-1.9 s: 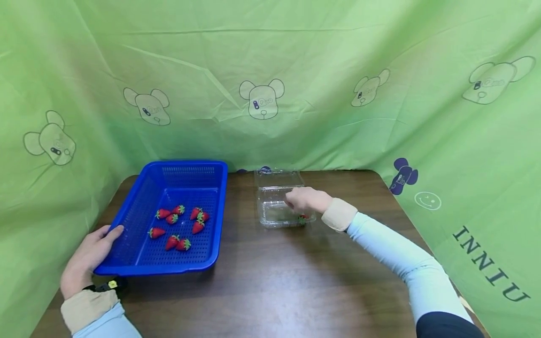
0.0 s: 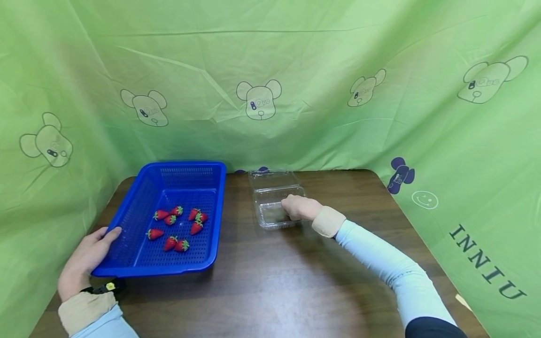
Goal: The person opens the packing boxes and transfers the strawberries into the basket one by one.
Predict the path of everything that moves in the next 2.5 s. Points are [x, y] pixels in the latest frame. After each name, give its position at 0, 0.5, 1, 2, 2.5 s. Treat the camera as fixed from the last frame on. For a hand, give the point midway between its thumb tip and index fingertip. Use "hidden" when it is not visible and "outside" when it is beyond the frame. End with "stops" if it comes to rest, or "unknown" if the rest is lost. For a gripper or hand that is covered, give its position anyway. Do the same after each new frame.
red strawberry: hidden hidden [262, 175] [187, 205] hidden
right hand: [299, 214] [292, 206] [267, 178] [188, 211] [179, 236]

